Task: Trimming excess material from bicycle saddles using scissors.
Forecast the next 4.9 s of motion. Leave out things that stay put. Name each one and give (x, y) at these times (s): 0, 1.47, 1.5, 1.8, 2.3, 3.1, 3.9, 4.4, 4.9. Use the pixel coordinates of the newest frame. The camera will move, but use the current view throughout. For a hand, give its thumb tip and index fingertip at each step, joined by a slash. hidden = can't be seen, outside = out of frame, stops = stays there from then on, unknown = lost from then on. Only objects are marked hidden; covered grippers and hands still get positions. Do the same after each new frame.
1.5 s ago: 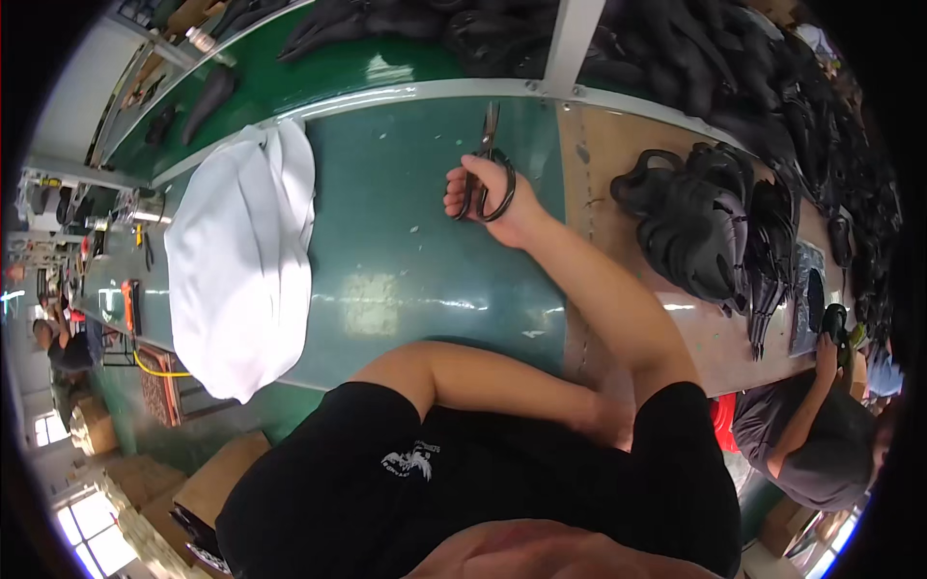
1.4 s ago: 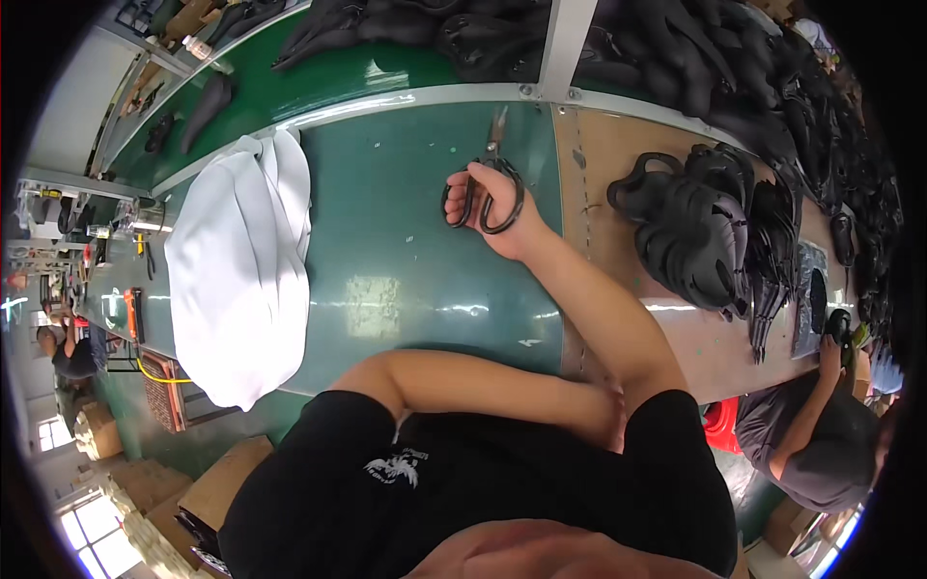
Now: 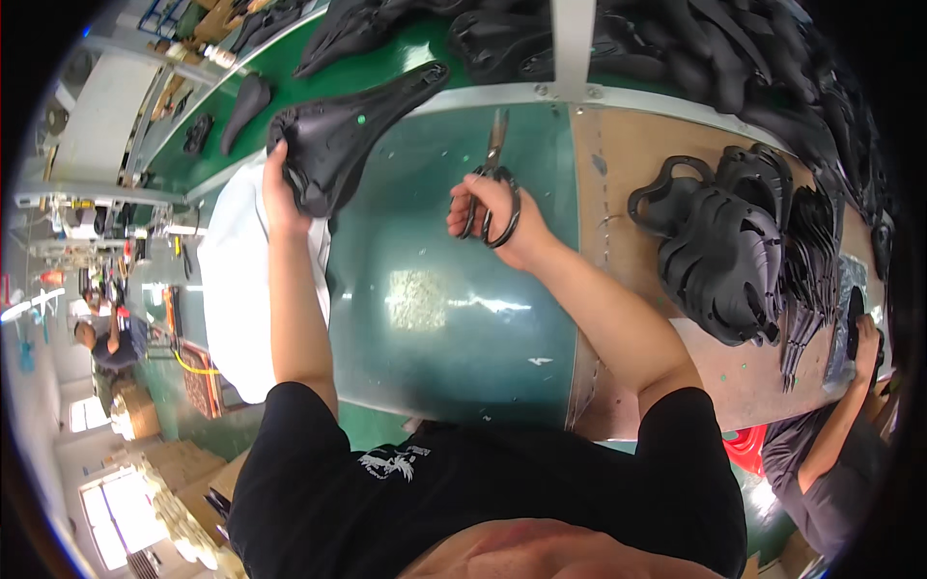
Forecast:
black-handled metal scissors: (491, 185) (491, 187) (493, 186) (496, 191) (506, 194) (491, 186) (580, 267) (588, 318) (568, 320)
black bicycle saddle: (248, 104) (248, 104) (248, 104) (248, 104) (269, 90) (245, 111) (387, 299) (386, 285) (391, 289)
left hand: (277, 144)/(296, 129) (409, 36)/(407, 33) (390, 42)/(386, 37) (330, 77)/(319, 64) (270, 112)/(246, 105) (247, 120)/(278, 102) (469, 371)/(478, 341) (485, 326)/(482, 305) (478, 323)/(477, 321)
right hand: (468, 175)/(457, 195) (472, 181)/(457, 197) (472, 181)/(456, 197) (477, 186)/(462, 200) (497, 201)/(472, 210) (469, 183)/(457, 200) (567, 287)/(590, 261) (600, 335)/(611, 313) (591, 332)/(598, 311)

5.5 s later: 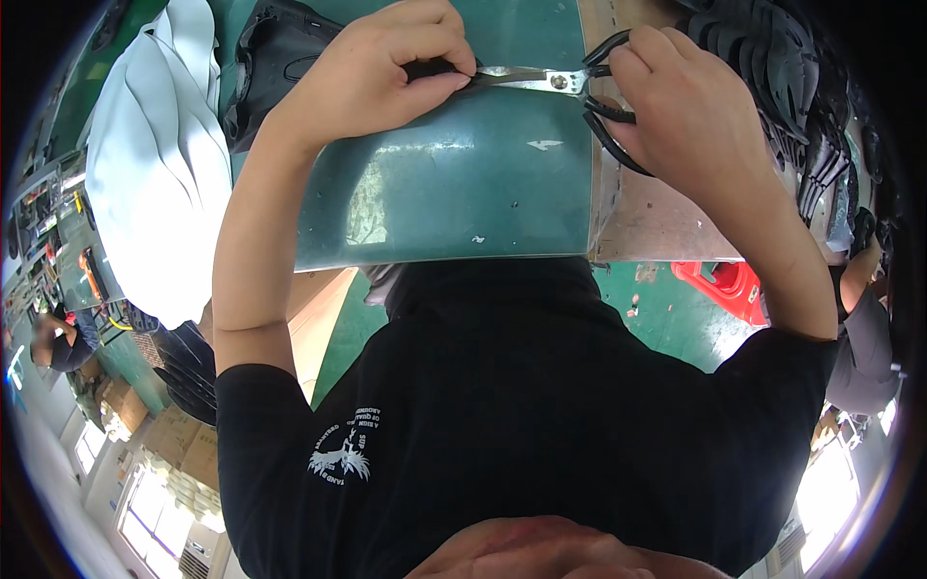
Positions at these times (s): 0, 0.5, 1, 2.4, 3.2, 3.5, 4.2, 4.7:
black-handled metal scissors: (575, 87) (572, 79) (565, 72) (563, 77) (578, 59) (556, 64) (579, 67) (567, 66)
black bicycle saddle: (297, 67) (291, 61) (282, 65) (292, 39) (386, 81) (386, 85) (376, 91) (378, 84)
left hand: (456, 81)/(462, 69) (442, 92)/(444, 87) (447, 75)/(452, 70) (428, 87)/(426, 80) (435, 74)/(436, 68) (424, 75)/(426, 71) (454, 51)/(451, 51) (456, 7)/(452, 19)
right hand: (611, 105)/(628, 75) (616, 113)/(631, 80) (617, 85)/(629, 66) (602, 102)/(620, 76) (611, 61)/(625, 49) (588, 71)/(599, 47) (599, 80)/(612, 50) (585, 74)/(607, 54)

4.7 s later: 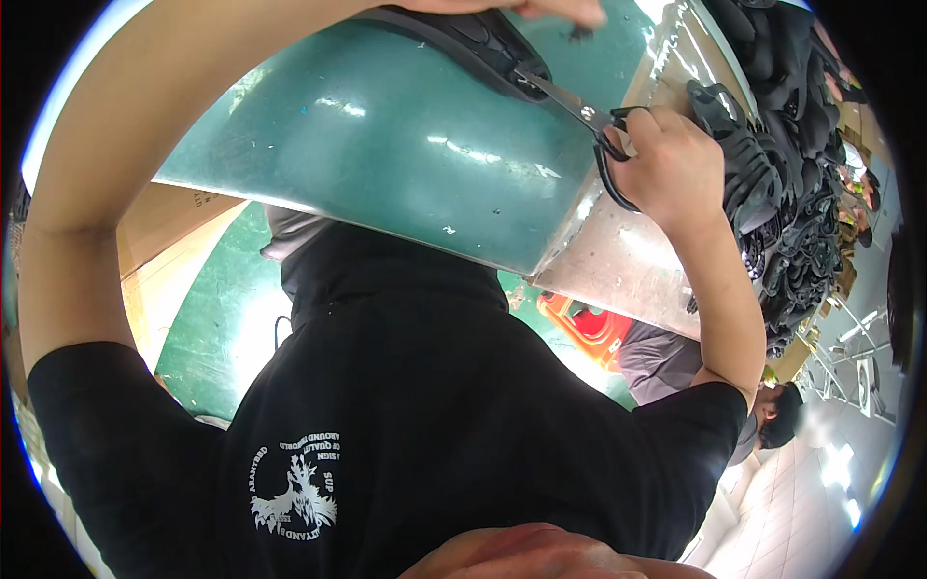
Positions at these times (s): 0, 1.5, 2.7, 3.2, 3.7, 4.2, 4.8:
black-handled metal scissors: (597, 123) (599, 141) (589, 121) (590, 157) (597, 107) (595, 90) (615, 178)
black bicycle saddle: (456, 39) (326, 25) (332, 4) (424, 65) (437, 79) (465, 88) (307, 6)
left hand: (578, 34)/(563, 37) (488, 103)/(493, 47) (480, 89)/(490, 32) (454, 98)/(489, 53) (441, 121)/(469, 61) (455, 92)/(461, 51) (476, 111)/(486, 86)
right hand: (606, 137)/(636, 135) (607, 168)/(643, 159) (597, 141)/(629, 137) (608, 167)/(639, 162) (645, 109)/(653, 101) (660, 86)/(664, 81) (631, 199)/(655, 191)

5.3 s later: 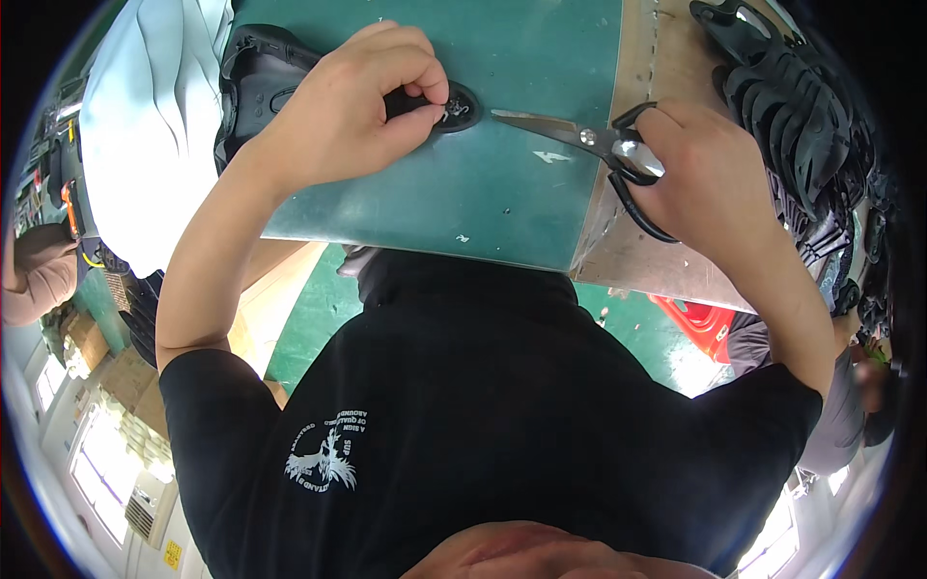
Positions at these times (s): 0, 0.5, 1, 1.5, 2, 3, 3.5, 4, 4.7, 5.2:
black-handled metal scissors: (601, 143) (561, 120) (582, 128) (572, 126) (554, 121) (542, 105) (597, 117) (547, 114) (577, 124) (541, 112)
black bicycle saddle: (282, 87) (257, 84) (280, 100) (281, 91) (273, 106) (264, 109) (255, 109) (248, 99) (241, 108) (389, 119)
left hand: (421, 109)/(422, 98) (399, 120)/(397, 107) (440, 122)/(433, 101) (430, 121)/(427, 102) (428, 110)/(422, 98) (418, 105)/(409, 97) (427, 129)/(419, 99) (411, 114)/(403, 106) (414, 127)/(414, 119) (397, 106)/(416, 104)
right hand: (622, 163)/(655, 145) (595, 132)/(618, 115) (615, 143)/(635, 125) (607, 134)/(631, 120) (595, 130)/(614, 114) (574, 106)/(591, 91) (626, 122)/(645, 109) (580, 124)/(596, 104) (614, 132)/(627, 107) (577, 116)/(588, 92)

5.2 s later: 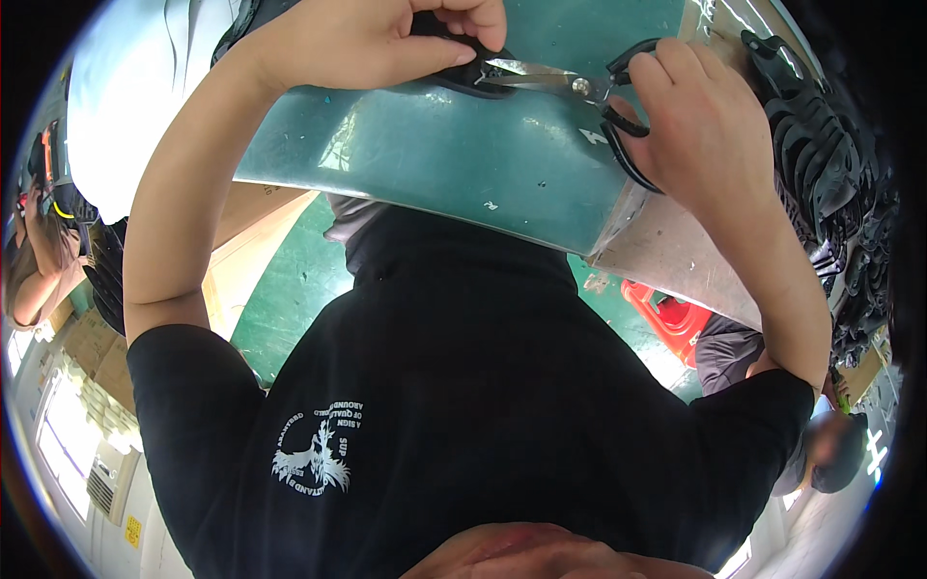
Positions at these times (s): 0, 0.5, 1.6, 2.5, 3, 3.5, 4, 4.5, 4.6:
black-handled metal scissors: (594, 91) (595, 95) (592, 107) (648, 163) (591, 148) (588, 131) (568, 128) (577, 126) (602, 122)
black bicycle saddle: (442, 61) (395, 46) (409, 36) (291, 49) (303, 28) (303, 26) (304, 24) (303, 5) (303, 5)
left hand: (454, 49)/(478, 51) outside outside (484, 86)/(461, 59) (444, 63)/(437, 59) (435, 70)/(431, 65) (429, 71)/(428, 67) (391, 97)/(381, 97) (357, 168)/(343, 157)
right hand: (626, 104)/(648, 83) (626, 99)/(647, 89) (593, 130)/(636, 120) (613, 196)/(654, 203) (564, 199)/(616, 208) (562, 180)/(623, 191) (538, 180)/(600, 198) (547, 177)/(613, 194) (566, 177)/(627, 194)

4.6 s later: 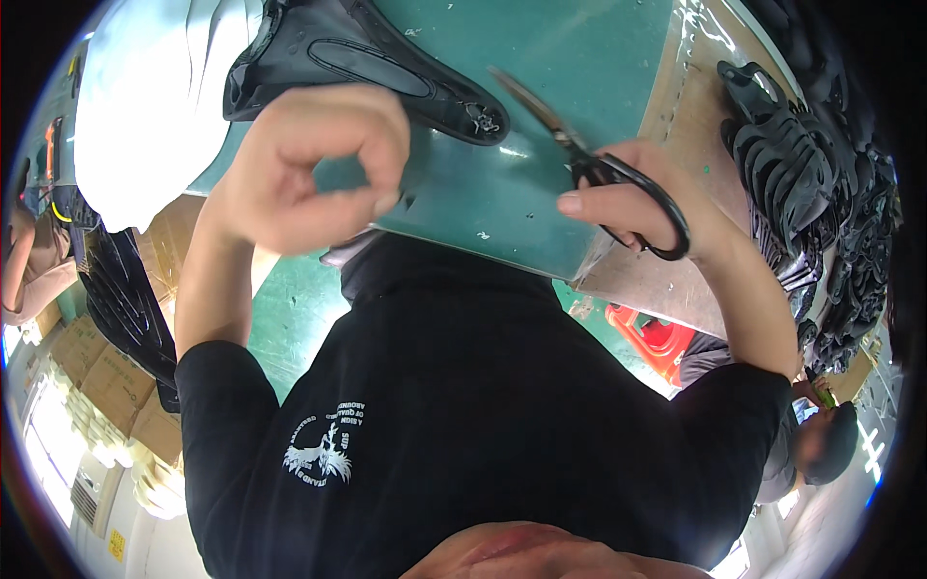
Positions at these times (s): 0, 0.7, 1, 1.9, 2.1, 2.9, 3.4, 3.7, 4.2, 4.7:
black-handled metal scissors: (587, 162) (624, 96) (630, 105) (626, 114) (635, 118) (636, 103) (627, 97) (609, 85) (439, 97) (436, 122)
black bicycle saddle: (355, 65) (336, 57) (344, 38) hidden hidden hidden hidden hidden hidden hidden
black bicycle saddle with green sticker: hidden hidden hidden hidden hidden hidden hidden hidden (338, 115) (373, 143)
left hand: (372, 202)/(360, 192) (439, 150)/(467, 124) (464, 145)/(488, 119) unknown
right hand: (554, 213)/(608, 226) (572, 102)/(602, 134) (584, 106)/(599, 133) (583, 111)/(585, 127) (594, 116)/(590, 135) (595, 104)/(590, 124) (580, 89)/(585, 112) (589, 89)/(621, 80) (488, 101)/(501, 74) (487, 122)/(514, 114)

